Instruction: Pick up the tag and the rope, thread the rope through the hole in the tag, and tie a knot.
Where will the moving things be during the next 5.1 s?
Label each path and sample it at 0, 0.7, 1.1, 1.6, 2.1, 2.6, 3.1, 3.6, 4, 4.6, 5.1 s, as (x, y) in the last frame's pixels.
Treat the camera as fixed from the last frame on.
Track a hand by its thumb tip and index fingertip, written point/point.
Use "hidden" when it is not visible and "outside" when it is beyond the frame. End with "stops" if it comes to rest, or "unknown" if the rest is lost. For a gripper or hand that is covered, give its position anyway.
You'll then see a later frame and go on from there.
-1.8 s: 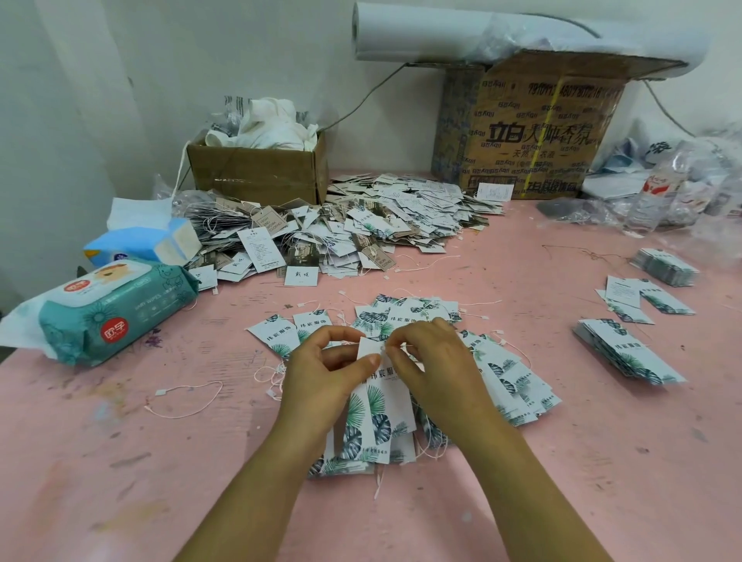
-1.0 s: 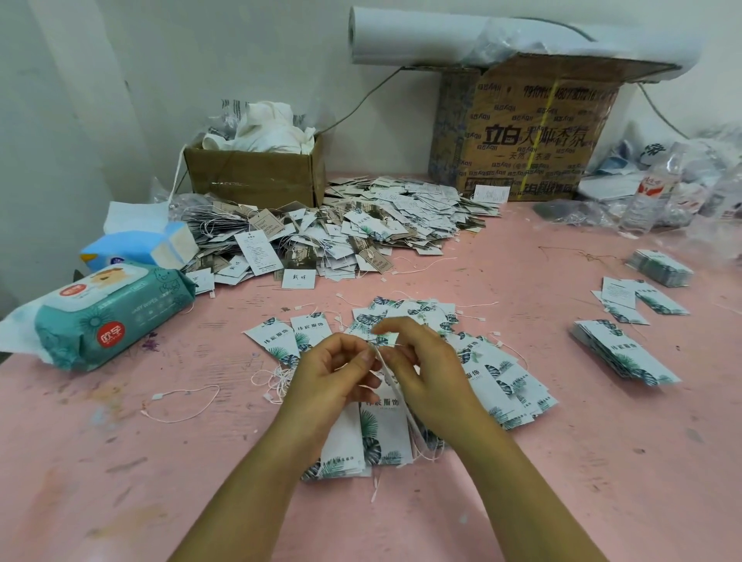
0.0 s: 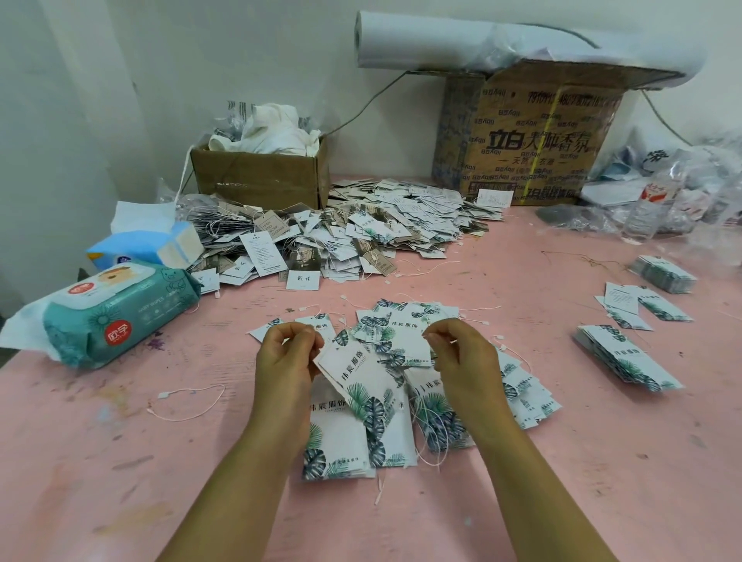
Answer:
white leaf-print tag pair: (357, 380) (373, 400) (379, 401) (392, 405) (391, 406) (392, 406) (390, 408) (390, 407) (395, 409) (394, 407) (381, 385)
thin white string: (336, 337) (396, 346) (389, 358) (380, 352) (378, 351) (380, 352) (379, 353) (379, 354) (382, 361) (385, 356) (408, 330)
left hand: (311, 330)/(314, 329) (362, 344)/(361, 341) (370, 346)/(370, 346) (374, 352)/(381, 351) (375, 353)/(379, 352) (379, 353)/(381, 355) (377, 355)/(381, 355) (377, 356)/(382, 355) (387, 362)/(383, 358) (394, 365)/(374, 338) (370, 355)/(356, 323)
right hand: (428, 334)/(420, 332) (406, 338)/(399, 329) (398, 344)/(392, 334) (378, 351)/(380, 337) (381, 350)/(378, 343) (381, 351)/(378, 346) (378, 353)/(377, 349) (377, 352)/(377, 350) (381, 358)/(378, 355) (387, 348)/(383, 352) (418, 327)/(413, 321)

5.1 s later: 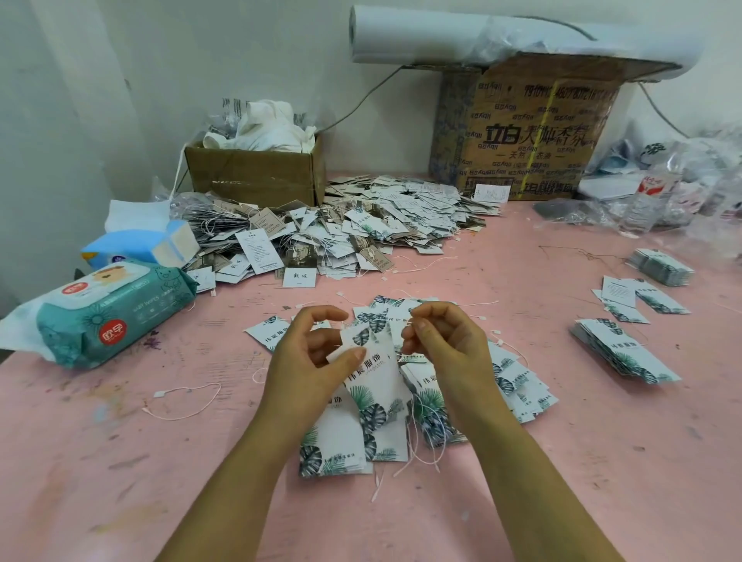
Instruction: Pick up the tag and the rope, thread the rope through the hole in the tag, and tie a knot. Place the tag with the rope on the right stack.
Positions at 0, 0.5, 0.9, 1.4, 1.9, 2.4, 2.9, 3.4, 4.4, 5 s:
white leaf-print tag pair: (371, 380) (355, 379) (354, 376) (416, 329) (399, 333) stops
thin white string: hidden hidden hidden hidden (418, 423) (414, 414) (399, 385) (392, 364) (357, 343) (379, 374)
left hand: (366, 352)/(351, 320) (348, 337)/(329, 326) (355, 335)/(332, 322) (395, 384)/(397, 367) (411, 405)/(422, 379) (390, 393)/(399, 375) (389, 371)/(399, 340) (380, 350)/(388, 357) (348, 334)/(357, 339) (385, 356)/(388, 368)
right hand: (414, 323)/(408, 316) (380, 352)/(366, 345) (371, 367)/(367, 359) (430, 330)/(433, 330) (418, 344)/(418, 325) (423, 390)/(420, 391) (386, 352)/(385, 356) (391, 333)/(390, 339) (402, 341)/(414, 339) (380, 374)/(367, 337)

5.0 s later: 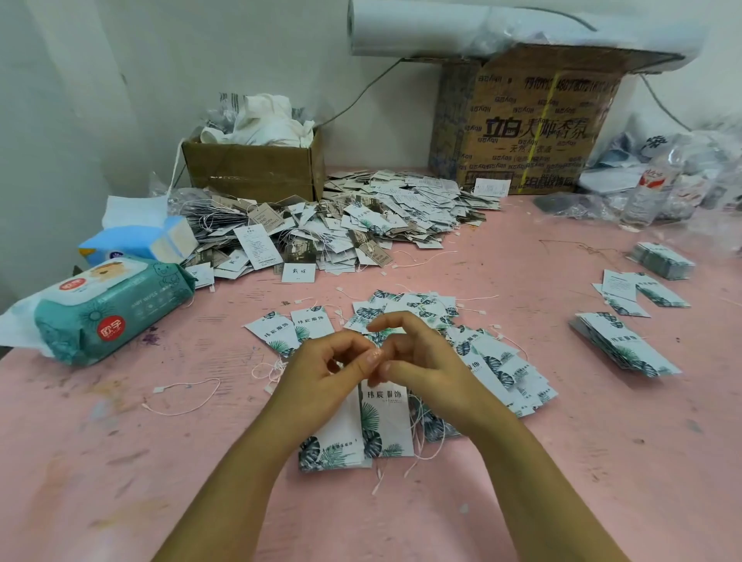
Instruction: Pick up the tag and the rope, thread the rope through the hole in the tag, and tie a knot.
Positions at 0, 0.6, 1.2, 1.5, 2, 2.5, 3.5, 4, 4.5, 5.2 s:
white leaf-print tag: (336, 429) (336, 429) (322, 403) (316, 387) (332, 384) (339, 382) (343, 376) (362, 387) (373, 392) (380, 391)
white leaf-print tag: hidden (444, 393) (444, 393) (449, 384) (435, 373) (378, 381) (365, 369) (381, 380) (387, 388) (385, 392)
thin white string: (378, 369) (452, 332) (441, 387) (439, 384) (435, 384) (419, 413) (415, 361) (396, 334) (378, 337) (378, 335)
left hand: (384, 350)/(387, 362) (344, 379)/(338, 338) (332, 377)/(322, 337) (326, 351)/(323, 324) (334, 337)/(339, 330) (353, 346)/(337, 332) (342, 342)/(345, 319) (357, 348)/(365, 327) (372, 354)/(380, 332) (375, 348)/(388, 334)
right hand: (379, 368)/(366, 331) (462, 328)/(446, 329) (437, 368)/(463, 369) (449, 354)/(468, 364) (423, 323)/(427, 341) (373, 345)/(390, 365) (415, 314)/(415, 316) (392, 329)/(390, 326) (383, 332)/(383, 329) (385, 331)/(388, 333)

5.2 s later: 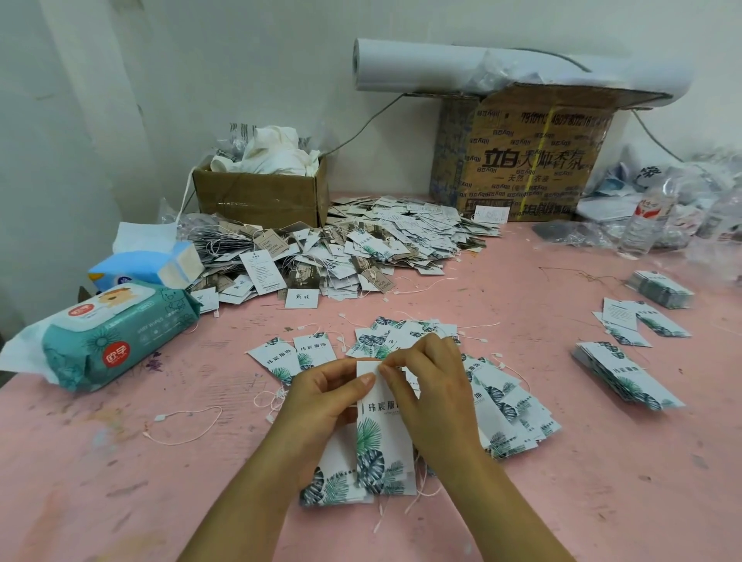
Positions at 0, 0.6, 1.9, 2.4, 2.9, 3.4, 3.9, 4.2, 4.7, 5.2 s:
white leaf-print tag: (384, 429) (390, 432) (366, 434) (381, 433) (382, 429) (383, 431) (383, 431) (387, 433) (393, 419) (380, 412)
white leaf-print tag: (387, 425) (416, 475) (405, 425) (389, 428) (393, 423) (390, 425) (388, 428) (392, 430) (397, 415) (383, 409)
thin white string: (380, 366) (373, 370) (458, 472) (445, 457) (396, 362) (386, 369) (381, 371) (380, 372) (380, 362) (366, 364)
left hand: (377, 379)/(390, 365) (374, 387)/(388, 377) (363, 372)/(387, 378) (375, 387)/(385, 371) (375, 383)/(382, 368) (377, 381)/(383, 368) (377, 379)/(386, 368) (383, 377)/(391, 370) (362, 369)/(383, 366) (375, 378)/(379, 381)
right hand: (388, 362)/(390, 363) (381, 361)/(380, 365) (407, 385)/(419, 393) (418, 349)/(415, 333) (396, 352)/(395, 355) (390, 361)/(394, 357) (388, 363)/(394, 363) (388, 365)/(394, 368) (381, 358)/(383, 356) (374, 366)/(364, 360)

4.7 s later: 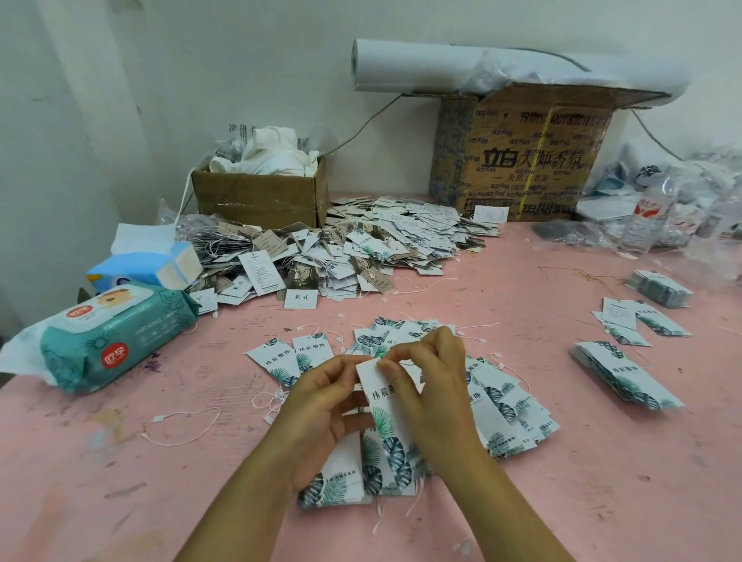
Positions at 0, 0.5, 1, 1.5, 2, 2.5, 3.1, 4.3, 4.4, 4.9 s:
white leaf-print tag: (392, 419) (379, 413) (374, 434) (364, 420) (368, 423) (374, 433) (374, 434) (369, 437) stops
white leaf-print tag: (395, 416) (381, 409) (379, 432) (368, 416) (373, 420) (378, 430) (379, 431) (373, 435) stops
thin white string: (378, 363) (364, 364) (350, 366) (415, 401) (412, 407) (374, 373) (373, 373) (372, 382) stops
left hand: (360, 370)/(381, 366) (374, 378)/(377, 382) (329, 349)/(335, 353) (327, 355)/(330, 349) (350, 366)/(351, 362) (366, 368)/(370, 370) (364, 366)/(370, 370) (379, 387)/(377, 381) (379, 389)/(377, 383) (373, 382)/(376, 382)
right hand: (379, 358)/(381, 356) (372, 366)/(363, 360) (380, 369)/(372, 365) (416, 356)/(414, 357) (407, 359)/(407, 351) (376, 367)/(374, 365) (371, 367)/(373, 369) (370, 383)/(368, 384) (369, 383)/(368, 386) (367, 384)/(364, 379)

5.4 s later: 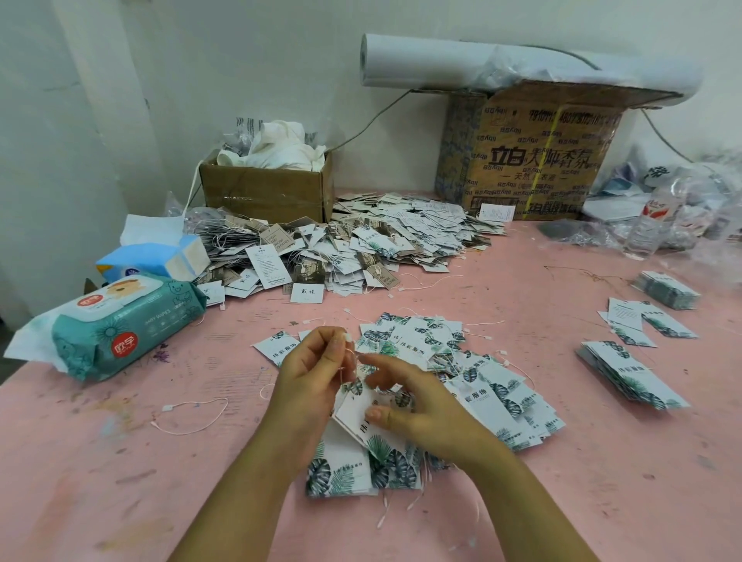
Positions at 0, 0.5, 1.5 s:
white leaf-print tag: (369, 419) (393, 392) (403, 349)
white leaf-print tag: (373, 416) (396, 383) (406, 343)
thin white string: (351, 353) (358, 360) (370, 381)
left hand: (343, 340)/(351, 345) (351, 347)/(368, 377) (376, 379)/(371, 363)
right hand: (359, 409)/(357, 353) (397, 364)/(403, 347) (407, 361)/(405, 365)

